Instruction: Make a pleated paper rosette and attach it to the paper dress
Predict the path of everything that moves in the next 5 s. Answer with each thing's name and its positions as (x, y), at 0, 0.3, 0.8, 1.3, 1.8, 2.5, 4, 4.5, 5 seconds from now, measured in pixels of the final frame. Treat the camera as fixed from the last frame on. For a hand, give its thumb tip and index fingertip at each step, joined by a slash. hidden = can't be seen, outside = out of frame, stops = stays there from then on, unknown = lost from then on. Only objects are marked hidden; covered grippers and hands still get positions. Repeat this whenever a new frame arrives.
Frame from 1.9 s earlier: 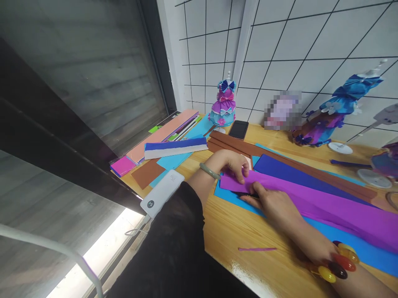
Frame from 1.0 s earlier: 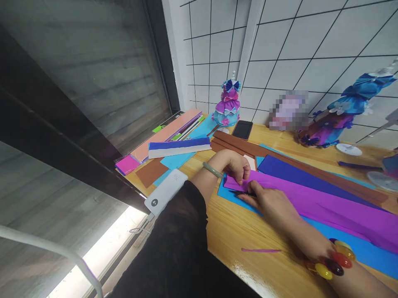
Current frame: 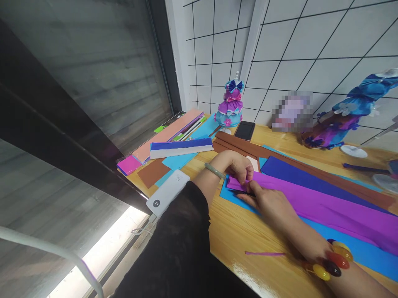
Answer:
green and yellow thread snips: (246, 194) (246, 194) (246, 195) (246, 195) (246, 194) (241, 192) (307, 258) stops
narrow purple paper strip: (308, 211) (306, 211) (308, 212) (308, 213) (306, 212) (307, 212) (310, 208) (320, 207) (297, 194)
left hand: (242, 186)/(251, 184) (242, 186)/(250, 185) (242, 186)/(252, 184) (242, 186)/(251, 184) (243, 185)/(251, 184) (242, 186)/(251, 186) (261, 176)/(258, 175) (240, 157)/(239, 156) (262, 165)/(262, 159)
right hand: (241, 195)/(246, 183) (239, 195)/(244, 183) (241, 197)/(246, 187) (241, 197)/(246, 189) (240, 196)/(245, 185) (236, 194)/(242, 183) outside/(391, 219) outside/(394, 255) (359, 219)/(338, 216)

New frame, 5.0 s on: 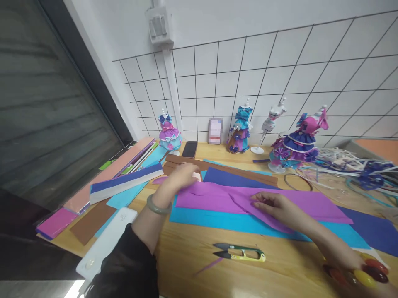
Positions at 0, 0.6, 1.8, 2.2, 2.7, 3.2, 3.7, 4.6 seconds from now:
narrow purple paper strip: (224, 197) (226, 197) (199, 161) (183, 153) (181, 152) (177, 149) (166, 147) (196, 167)
wide purple paper sheet: (255, 197) (255, 197) (255, 197) (257, 201) (260, 207) (264, 218) stops
small blue and brown paper pieces: hidden hidden hidden hidden hidden (213, 166) (206, 162) (239, 172)
left hand: (198, 180)/(199, 174) (218, 186)/(222, 181) (198, 149)/(203, 147) (171, 137)/(175, 134) (167, 135)/(171, 132) (162, 134)/(167, 132) (150, 132)/(155, 129) (217, 163)/(220, 163)
right hand: (254, 204)/(250, 205) (255, 213)/(253, 215) (249, 211)/(242, 207) (266, 196)/(262, 190) unknown

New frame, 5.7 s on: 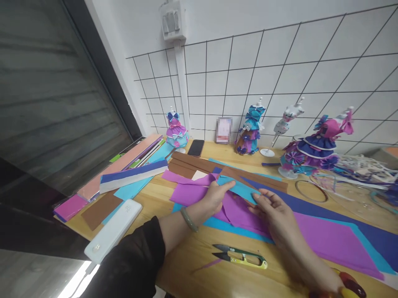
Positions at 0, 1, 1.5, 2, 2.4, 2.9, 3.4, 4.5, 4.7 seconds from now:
green and yellow thread snips: (241, 257) (241, 257) (241, 257) (241, 257) (241, 257) (241, 257) (241, 257) (234, 250) (232, 249)
narrow purple paper strip: (210, 180) (210, 181) (210, 180) (211, 180) (216, 191) (219, 198) (223, 197) (217, 194) (217, 195)
small blue and brown paper pieces: (240, 189) (242, 197) (241, 197) (237, 195) (236, 194) (238, 192) (239, 191) (229, 185) (229, 185)
left hand: (236, 183)/(235, 182) (243, 188)/(240, 184) (242, 185)/(239, 185) (236, 180)/(235, 181) (232, 176)/(233, 181) (236, 178)/(234, 181) (234, 178)/(231, 177) (227, 174)/(224, 173) (228, 174)/(226, 174)
right hand: (256, 195)/(261, 191) (247, 203)/(248, 206) (247, 203)/(247, 206) (246, 206)/(247, 192) (246, 207)/(248, 193) (246, 205)/(249, 193) (246, 202)/(249, 191) unknown

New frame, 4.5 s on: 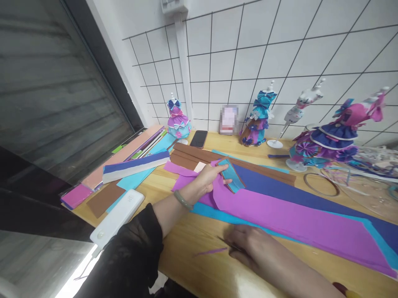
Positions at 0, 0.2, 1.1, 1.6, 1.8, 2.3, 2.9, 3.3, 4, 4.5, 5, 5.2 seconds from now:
green and yellow thread snips: (235, 241) (233, 240) (265, 195) (263, 196) (263, 196) (262, 194) (266, 187) (262, 190) hidden hidden (285, 205) (285, 205)
narrow purple paper strip: (219, 185) (219, 187) (226, 174) (228, 174) (228, 175) (229, 175) (227, 174) (226, 174) (226, 189) (231, 186) (226, 176) (224, 174)
small blue and brown paper pieces: (232, 176) (232, 177) (255, 201) (255, 203) (255, 204) (256, 204) (254, 203) (252, 203) (251, 196) (261, 191) (247, 191) (243, 186)
left hand: (231, 166)/(227, 164) (231, 165)/(229, 165) (256, 185)/(255, 189) (255, 186)/(256, 188) (256, 187)/(258, 189) (256, 187)/(258, 188) (253, 186)/(254, 190) (252, 183)/(252, 186) (237, 168)/(242, 170) (238, 169)/(246, 169) (246, 181)/(244, 176) (239, 174)/(238, 171)

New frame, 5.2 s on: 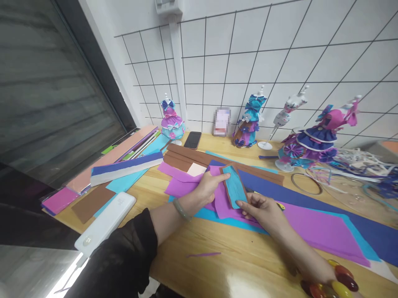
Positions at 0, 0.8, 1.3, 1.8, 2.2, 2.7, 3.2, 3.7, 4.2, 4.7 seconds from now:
narrow purple paper strip: (217, 175) (218, 182) (223, 185) (228, 184) (230, 181) (231, 181) (225, 184) stops
small blue and brown paper pieces: (235, 187) (239, 183) (240, 184) (246, 193) (252, 200) (256, 205) (243, 185) stops
left hand: (232, 175)/(230, 172) (223, 167)/(225, 169) (226, 170)/(233, 175) (239, 179)/(245, 183) (249, 188)/(253, 194) (250, 190)/(257, 193) (233, 173)/(241, 174) (231, 172)/(240, 172) stops
right hand: (237, 203)/(240, 205) (245, 199)/(245, 199) (242, 199)/(244, 198) (251, 191)/(246, 186) (259, 188)/(256, 192) (263, 186)/(256, 192) (248, 194)/(240, 190) (245, 196)/(243, 196) stops

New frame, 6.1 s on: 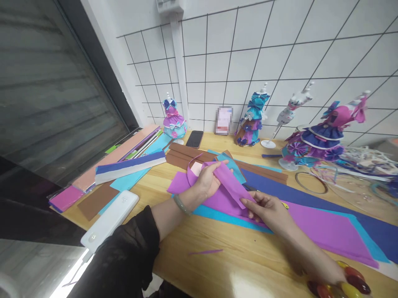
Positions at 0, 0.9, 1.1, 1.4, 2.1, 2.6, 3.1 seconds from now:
narrow purple paper strip: (226, 178) (231, 181) (234, 182) (237, 178) (234, 176) stops
small blue and brown paper pieces: (234, 168) (238, 171) (243, 172) (245, 172) (243, 173) stops
left hand: (222, 162)/(227, 159) (228, 166)/(233, 164) (231, 167)/(236, 169) (237, 174)/(240, 174) (232, 170)/(234, 168) (232, 171)/(231, 171) (234, 172)/(233, 172)
right hand: (241, 199)/(242, 202) (249, 200)/(246, 204) (248, 197)/(244, 198) (248, 192)/(248, 195) (249, 194)/(245, 199) (247, 197)/(244, 199) (246, 198)/(243, 201)

